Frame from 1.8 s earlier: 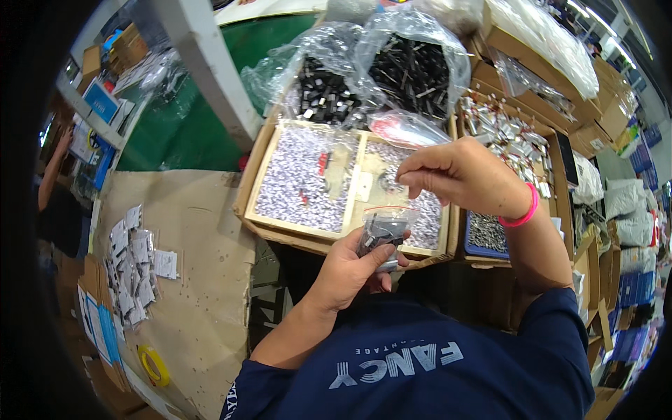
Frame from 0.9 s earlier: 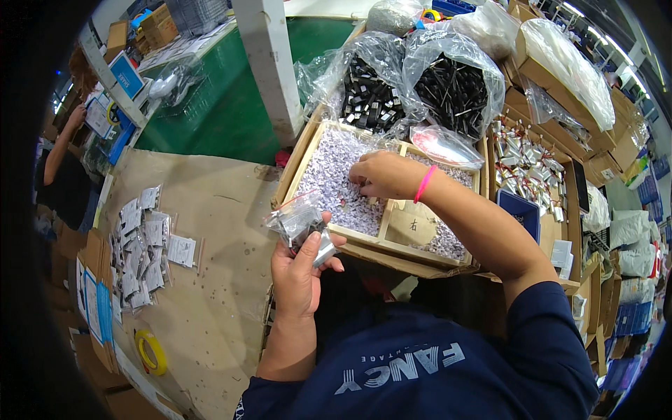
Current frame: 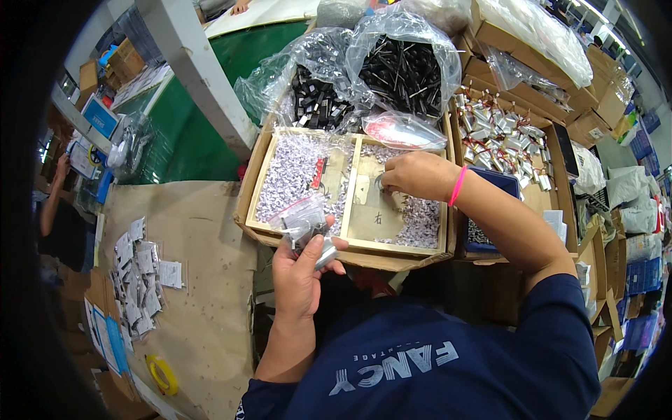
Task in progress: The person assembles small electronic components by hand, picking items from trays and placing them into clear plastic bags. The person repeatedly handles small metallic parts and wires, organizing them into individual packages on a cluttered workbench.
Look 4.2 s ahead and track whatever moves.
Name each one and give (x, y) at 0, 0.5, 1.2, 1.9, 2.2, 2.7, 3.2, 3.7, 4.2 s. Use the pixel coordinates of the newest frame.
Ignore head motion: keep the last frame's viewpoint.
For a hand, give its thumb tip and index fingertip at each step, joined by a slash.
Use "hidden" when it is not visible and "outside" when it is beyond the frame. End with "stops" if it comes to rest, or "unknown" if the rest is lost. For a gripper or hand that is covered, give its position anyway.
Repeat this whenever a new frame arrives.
clear zip bag of parts: (306, 228) (381, 227) (395, 223) (406, 218) (413, 227) (415, 230) (424, 225) (393, 254) hidden
left hand: (318, 237)/(319, 217) (389, 234)/(389, 216) (407, 231)/(407, 204) (415, 239)/(411, 199) (414, 217)/(415, 207) (422, 219)/(420, 209) (402, 218)/(403, 208) (383, 237)/(383, 230) (127, 279)/(119, 268)
right hand: (394, 190)/(389, 185) (400, 204)/(391, 198) (436, 188)/(428, 169) (435, 210)/(436, 200) (432, 217)/(433, 207) (434, 217)/(437, 208) (446, 218)/(452, 215) (403, 243)/(406, 235) (452, 216)/(456, 213)

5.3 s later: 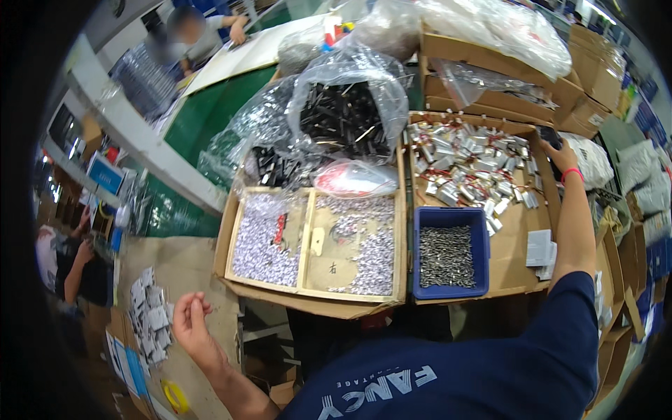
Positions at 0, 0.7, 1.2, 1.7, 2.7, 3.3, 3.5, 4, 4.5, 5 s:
clear zip bag with red seal line: hidden hidden hidden hidden (322, 290) (326, 291) (335, 291) (333, 288) (326, 336) (328, 327)
left hand: (193, 302)/(193, 294) (217, 286)/(218, 279) (261, 283)/(263, 275) (259, 289)/(261, 282) (305, 281)/(304, 276) (318, 273)/(329, 268) (327, 278)/(330, 277) (324, 287)/(326, 287) (309, 321)/(322, 319) (319, 311)/(316, 314)
right hand: (541, 143)/(559, 138) (525, 127)/(529, 120) (346, 185)/(348, 187) (349, 182)/(351, 182) (327, 284)/(329, 276) (332, 281)/(334, 273) (338, 283)/(345, 278) (343, 290)/(335, 287) (327, 325)/(315, 318) (360, 330)/(367, 325)

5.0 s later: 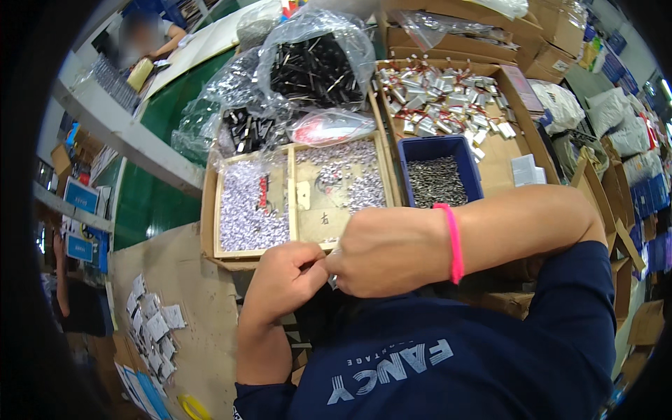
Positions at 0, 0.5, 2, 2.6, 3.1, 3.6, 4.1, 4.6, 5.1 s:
clear zip bag with red seal line: (333, 279) (343, 263) (329, 246) (342, 259) (339, 279) (352, 279) (350, 291) (372, 270) (372, 272)
folded white paper leaflet: (523, 169) (523, 169) (519, 169) (341, 251) (342, 259) (355, 257) (352, 268) (375, 259) (384, 257)
left hand: (319, 265)/(317, 270) (340, 279)/(350, 232) (347, 266)/(351, 221) (364, 283)/(365, 231) (348, 248)/(353, 204) (355, 258)/(357, 199) (332, 237)/(349, 183) (380, 262)/(367, 212) (359, 250)/(367, 252)
right hand: (367, 273)/(373, 266) (379, 268)/(367, 265) (513, 150)/(512, 147) (361, 215)/(346, 216) (351, 237)/(336, 235) (367, 235)/(356, 230) (365, 260)/(358, 244) (373, 240)/(373, 230) (389, 232)/(384, 223)

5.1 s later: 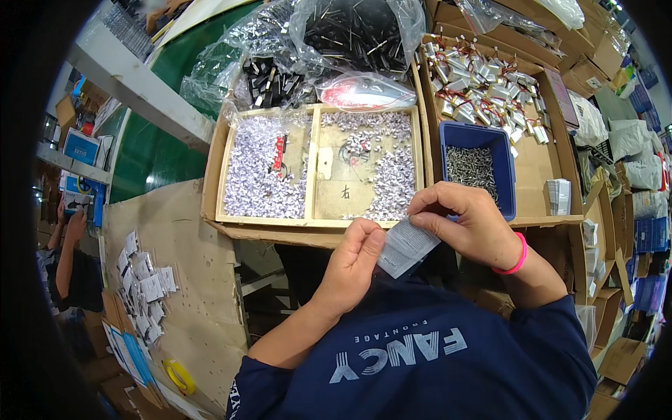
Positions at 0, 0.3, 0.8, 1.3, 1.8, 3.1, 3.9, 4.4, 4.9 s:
clear zip bag with red seal line: (393, 260) (383, 261) (366, 248) (379, 255) (382, 243) (413, 237) (388, 238) (374, 238) (384, 240)
folded white paper leaflet: (406, 246) (390, 248) (368, 221) (372, 239) (378, 240) (412, 247) (387, 248) (372, 248) (385, 249)
small silver batteries with red wires: hidden hidden hidden hidden hidden (498, 132) (526, 141) (523, 146) (519, 146)
left hand: (381, 234)/(387, 236) (374, 221)/(388, 219) (330, 202)/(347, 197) (385, 248)/(399, 204) (397, 245)/(396, 209) (422, 247)/(427, 219) unknown
right hand: (420, 221)/(416, 210) (402, 224)/(400, 214) (392, 232)/(393, 207) (403, 223)/(391, 209) (414, 234)/(402, 223) (492, 133)/(505, 130) (523, 136)/(527, 140) (518, 147)/(526, 145) (525, 147)/(520, 148)

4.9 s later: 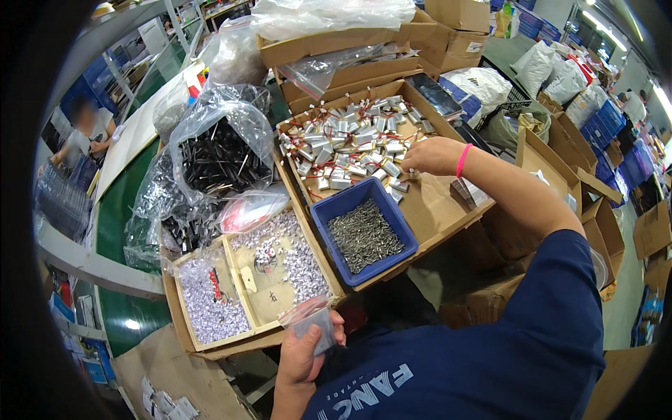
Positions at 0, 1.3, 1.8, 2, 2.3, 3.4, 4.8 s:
clear zip bag with red seal line: (310, 323) (280, 317) (283, 317) (287, 317) (278, 319) (292, 322) (269, 325)
folded white paper leaflet: (314, 330) (281, 321) (281, 320) (284, 320) (277, 320) (293, 326) (274, 323)
small silver batteries with red wires: (411, 168) (261, 293) (263, 294) (274, 296) (265, 299) (275, 315) (268, 320)
left hand: (312, 325)/(322, 297) (287, 324)/(280, 294) (285, 316)/(283, 293) (287, 316)/(281, 295) (285, 316)/(281, 297) (301, 316)/(291, 294) (290, 316)/(273, 302)
right hand: (417, 166)/(414, 169) (267, 305)/(254, 291) (267, 305)/(256, 290) (283, 307)/(271, 296) (271, 305)/(261, 291) (277, 304)/(270, 289) (280, 322)/(266, 313)

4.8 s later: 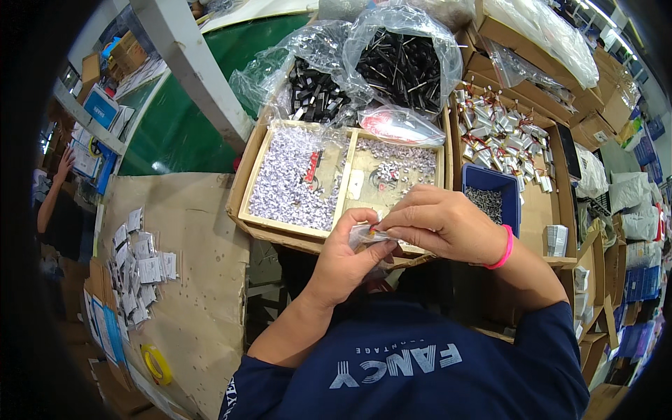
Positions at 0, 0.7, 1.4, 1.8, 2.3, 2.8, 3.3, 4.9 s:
clear zip bag with red seal line: (370, 238) (375, 249) (373, 245) (335, 238) (315, 221) (316, 215) (313, 217) (405, 254)
folded white paper leaflet: (366, 239) (375, 255) (375, 250) (337, 245) (318, 230) (317, 222) (314, 224) (401, 264)
small silver batteries with red wires: (373, 233) (374, 244) (372, 247) (341, 248) (326, 237) (326, 228) (321, 231) (398, 271)
small black screwdriver: hidden hidden hidden hidden (418, 92) (381, 98) (329, 111) (423, 212)
black USB charger plug: hidden hidden hidden hidden hidden (309, 96) (301, 132) (407, 249)
left hand: (391, 242)/(381, 220) (356, 217)/(373, 206) (382, 235)/(395, 231) (338, 228)/(352, 218) (322, 221)/(330, 200) (333, 232)/(329, 201) (327, 230)/(325, 204) (391, 237)/(407, 218)
right hand: (394, 242)/(389, 225) (391, 247)/(385, 218) (397, 225)/(392, 215) (423, 93)/(421, 96) (422, 92)/(417, 90) (321, 104)/(315, 102) (312, 124)/(307, 113) (437, 190)/(425, 184)

